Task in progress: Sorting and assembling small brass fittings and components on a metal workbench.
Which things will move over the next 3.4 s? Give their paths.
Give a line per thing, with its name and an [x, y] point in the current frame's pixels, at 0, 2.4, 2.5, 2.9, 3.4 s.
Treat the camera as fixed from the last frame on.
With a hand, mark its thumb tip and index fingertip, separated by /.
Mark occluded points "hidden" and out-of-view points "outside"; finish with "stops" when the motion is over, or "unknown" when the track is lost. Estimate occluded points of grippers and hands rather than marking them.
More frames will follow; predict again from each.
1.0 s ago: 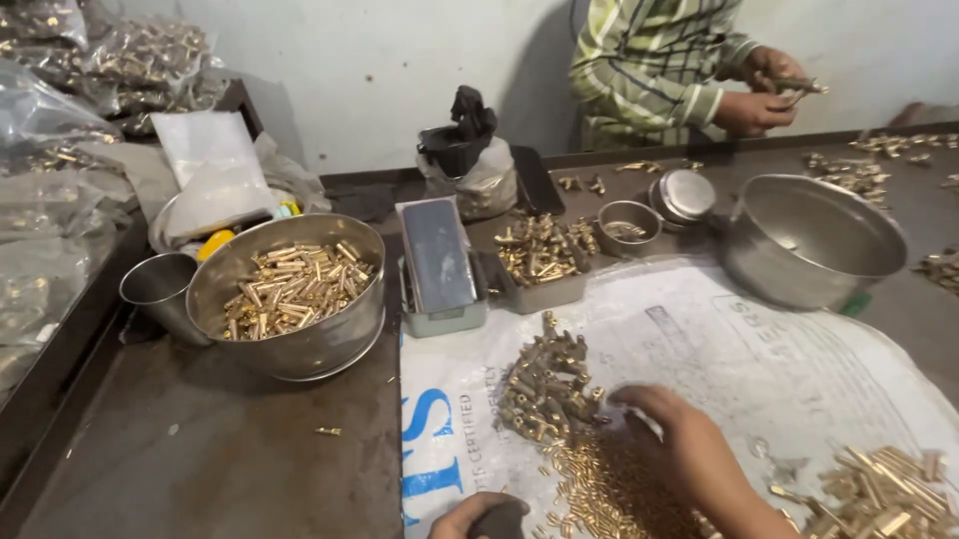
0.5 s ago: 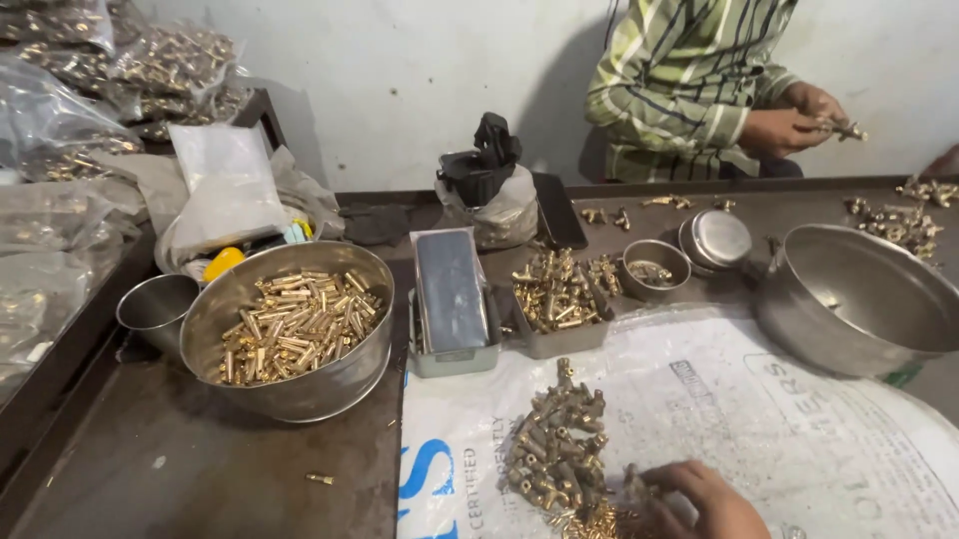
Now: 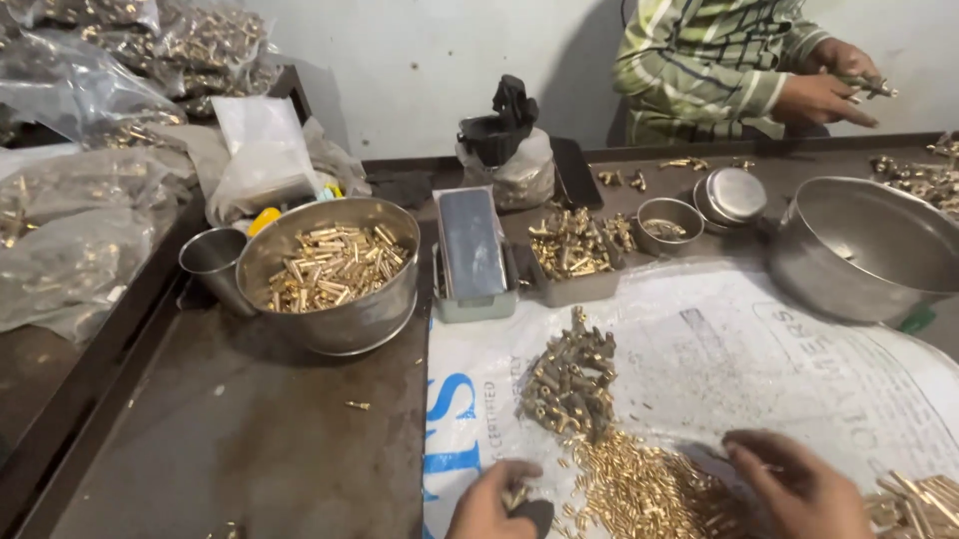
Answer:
handful of brass fittings: [515, 494] hidden [528, 534] outside hidden
right hand: [725, 452]/[727, 435] [729, 481]/[727, 457] [674, 482]/[663, 439] [582, 530]/[578, 523] [544, 484]/[535, 469]

